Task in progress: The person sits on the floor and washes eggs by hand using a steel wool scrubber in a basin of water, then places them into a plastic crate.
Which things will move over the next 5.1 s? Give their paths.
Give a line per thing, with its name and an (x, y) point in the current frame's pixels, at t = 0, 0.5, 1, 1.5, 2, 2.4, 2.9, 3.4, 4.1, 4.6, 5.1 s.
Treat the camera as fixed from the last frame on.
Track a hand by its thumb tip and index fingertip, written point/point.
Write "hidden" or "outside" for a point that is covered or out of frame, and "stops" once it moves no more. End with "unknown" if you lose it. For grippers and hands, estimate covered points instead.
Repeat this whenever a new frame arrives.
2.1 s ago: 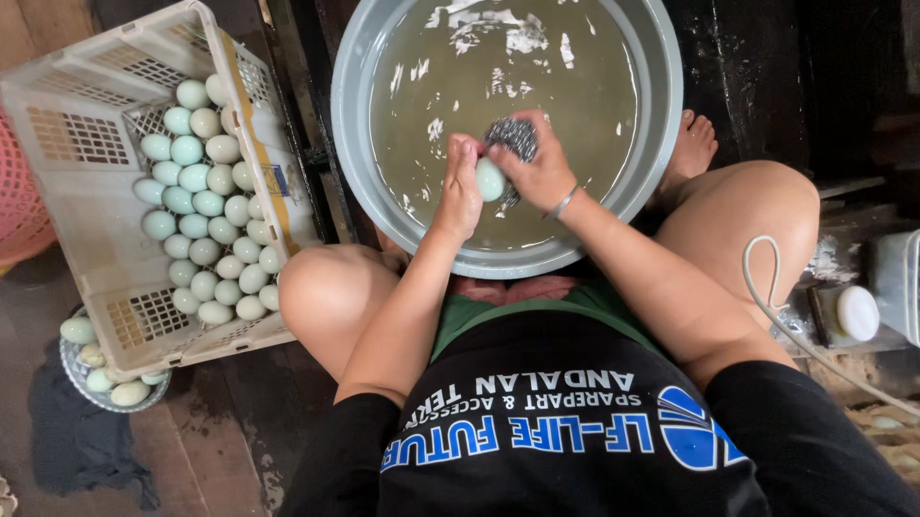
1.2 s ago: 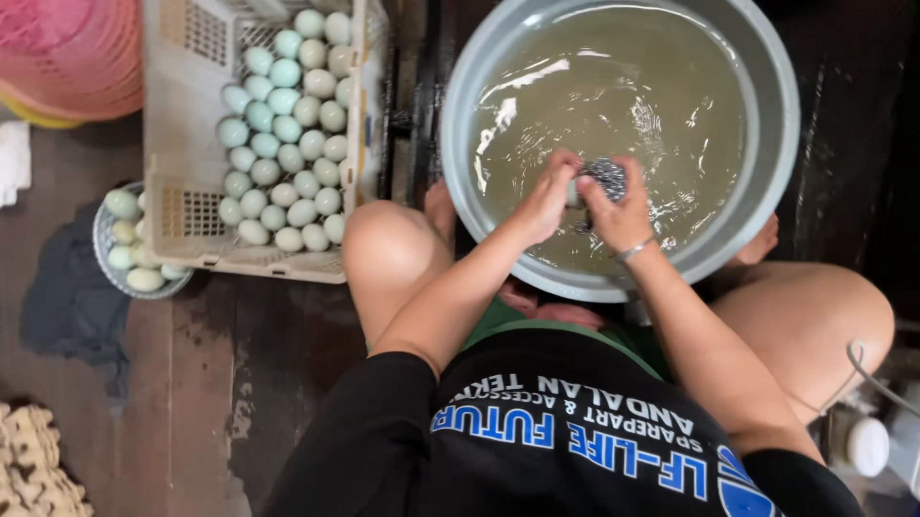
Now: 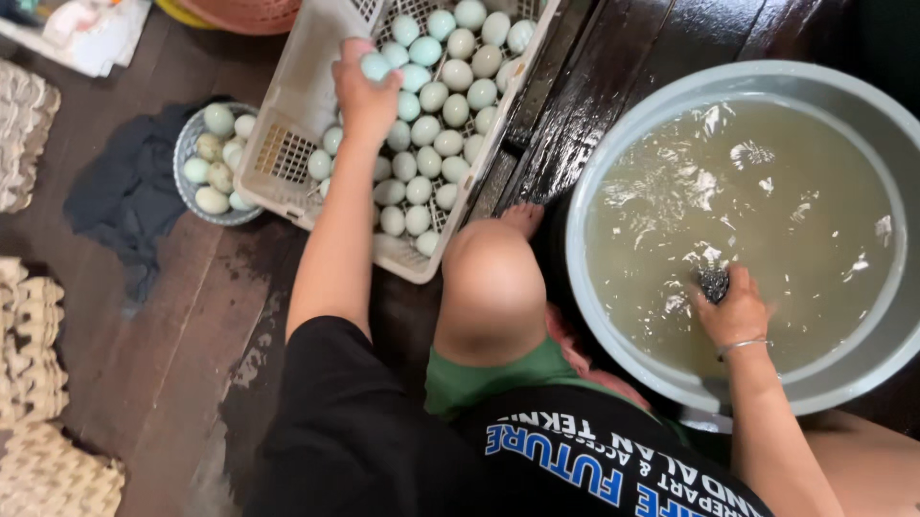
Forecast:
steel wool scrubber: (712, 283) (637, 279) (646, 286) (675, 260) (707, 231) (735, 205) (736, 202) (727, 221) (734, 211) (762, 210) (753, 205)
pale blue-green egg: (375, 66) outside outside outside stops
pale blue-green egg: hidden hidden hidden hidden hidden (663, 205) (690, 239) (690, 245) (699, 229) (693, 234) (699, 243)
left hand: (394, 74)/(373, 50) outside outside (700, 177)/(729, 150) (621, 222)/(622, 204) (685, 174)/(679, 197) (706, 205)/(705, 220) (711, 218)/(722, 231) (703, 191)/(713, 216) (702, 201)/(707, 219) (716, 207)/(717, 225)
right hand: (689, 287)/(727, 271) (622, 283)/(645, 269) (627, 291)/(661, 260) (664, 300)/(686, 283) (634, 288)/(640, 262) (719, 215)/(747, 205) (709, 203)/(734, 190) (714, 221)/(748, 208) (708, 228)/(751, 205) (731, 200)/(757, 199) (723, 202)/(765, 194)

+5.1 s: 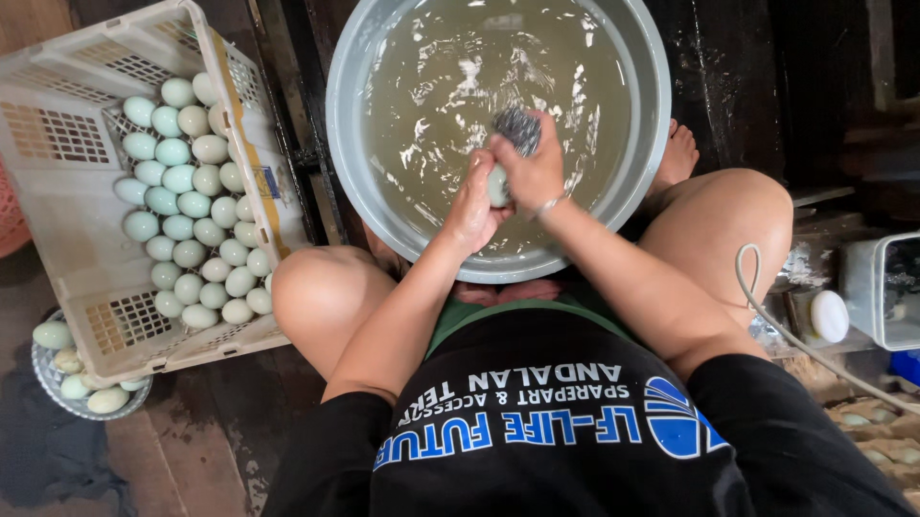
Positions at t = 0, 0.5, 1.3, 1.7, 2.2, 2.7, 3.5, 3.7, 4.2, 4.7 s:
steel wool scrubber: (516, 129) (526, 113) (513, 126) (515, 127) (526, 141) (515, 128) (520, 114) (521, 139) (516, 132) (507, 129)
pale blue-green egg: (497, 185) (498, 181) (497, 183) (499, 189) (489, 175) (494, 180) (495, 184) (486, 169) (498, 183) (496, 184)
left hand: (486, 150)/(502, 162) (488, 151)/(507, 163) (485, 147)/(510, 162) (490, 156)/(507, 171) (474, 144)/(499, 163) (482, 150)/(502, 163) (490, 151)/(504, 163) (468, 144)/(494, 146) (482, 156)/(490, 164) (478, 154)/(484, 155)
right hand: (492, 141)/(520, 115) (501, 131)/(539, 98) (491, 134)/(515, 115) (497, 136)/(517, 122) (520, 166)/(533, 128) (494, 139)/(512, 123) (502, 126)/(528, 101) (512, 165)/(528, 124) (502, 135)/(519, 129) (494, 141)/(516, 120)

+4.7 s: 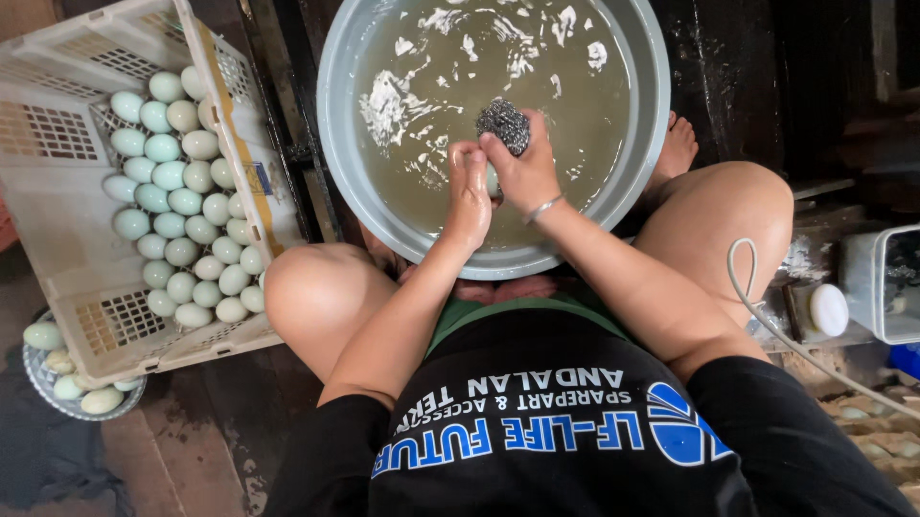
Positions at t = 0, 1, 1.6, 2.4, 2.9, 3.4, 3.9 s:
steel wool scrubber: (503, 125) (516, 121) (519, 130) (485, 165) (515, 128) (491, 159) (507, 140)
pale blue-green egg: (492, 181) (492, 174) (469, 168) (480, 178) (487, 184) (482, 182) (477, 179)
left hand: (474, 150)/(480, 152) (472, 146)/(486, 156) (453, 155)/(463, 147) (459, 151)/(469, 153) (462, 145)/(483, 162) (454, 144)/(469, 149) (442, 141)/(472, 153)
right hand: (489, 137)/(512, 116) (495, 131)/(517, 115) (510, 150)/(528, 116) (468, 183)/(483, 143) (496, 140)/(517, 113) (473, 165)/(492, 135) (477, 150)/(503, 120)

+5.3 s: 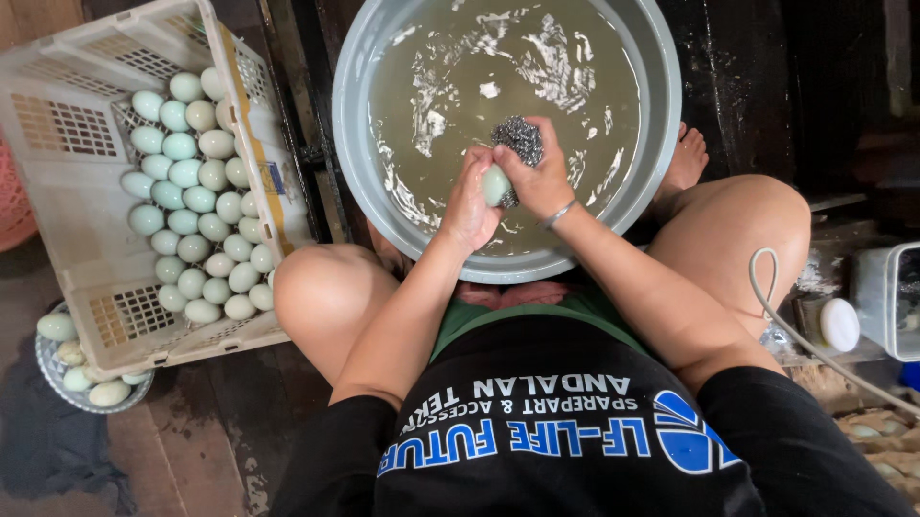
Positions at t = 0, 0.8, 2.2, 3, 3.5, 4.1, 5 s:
steel wool scrubber: (516, 141) (520, 143) (511, 160) (527, 138) (504, 143) (533, 159) (549, 160)
pale blue-green egg: (494, 185) (491, 186) (484, 180) (495, 183) (483, 177) (477, 165) outside
left hand: (482, 155)/(494, 159) (482, 156)/(486, 162) (475, 156)/(477, 157) (462, 143)/(493, 160) (474, 148)/(486, 158) (497, 178)/(499, 174) outside
right hand: (500, 152)/(525, 123) (501, 154)/(523, 125) (496, 176)/(512, 138) (507, 152)/(529, 125) (489, 151)/(506, 122) (522, 178)/(541, 148) (542, 182)/(560, 124)

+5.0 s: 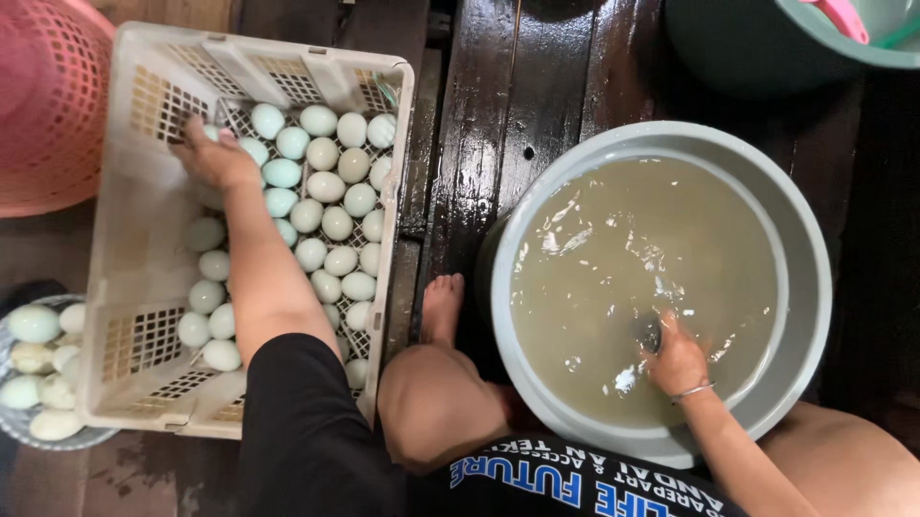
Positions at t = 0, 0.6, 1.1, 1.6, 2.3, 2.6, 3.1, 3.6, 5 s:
steel wool scrubber: (650, 333) (653, 330) hidden hidden (639, 285) (635, 291) (618, 320) (641, 310) (641, 304)
pale blue-green egg: (214, 136) (300, 183) (364, 218) stops
pale blue-green egg: hidden hidden hidden hidden (586, 300) (601, 319) (608, 322) (615, 326) (607, 321)
left hand: (202, 127)/(186, 125) (219, 139)/(218, 132) (434, 162)/(432, 135) (562, 365)/(581, 342) (584, 284)/(592, 289) (596, 300)/(602, 305) (608, 299)/(609, 304) (614, 302)/(615, 306) (595, 299)/(610, 307)
right hand: (639, 350)/(666, 308) (642, 344)/(666, 326) (609, 383)/(625, 368) (594, 379)/(605, 378) (618, 285)/(638, 279) (618, 288)/(635, 280) (597, 319)/(621, 300) (623, 311)/(649, 296) (625, 302)/(647, 290)

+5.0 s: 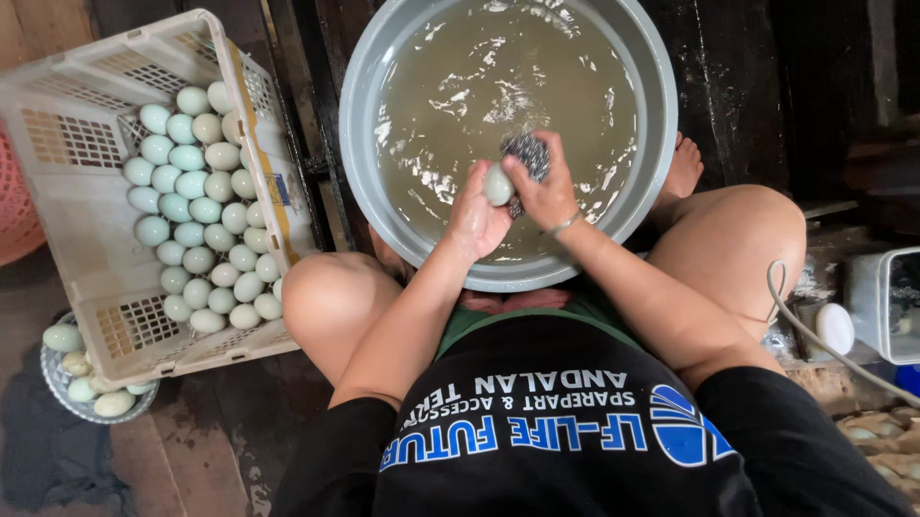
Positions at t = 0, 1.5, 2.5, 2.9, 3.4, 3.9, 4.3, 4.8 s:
steel wool scrubber: (526, 155) (536, 139) (511, 170) (541, 144) (499, 187) (521, 148) (530, 144) (516, 155)
right hand: (508, 160)/(529, 134) (518, 152)/(541, 115) (491, 177)/(511, 148) (523, 157)/(541, 131) (477, 193)/(492, 160) (507, 152)/(528, 126) (511, 157)/(532, 120) (502, 153)/(520, 131)

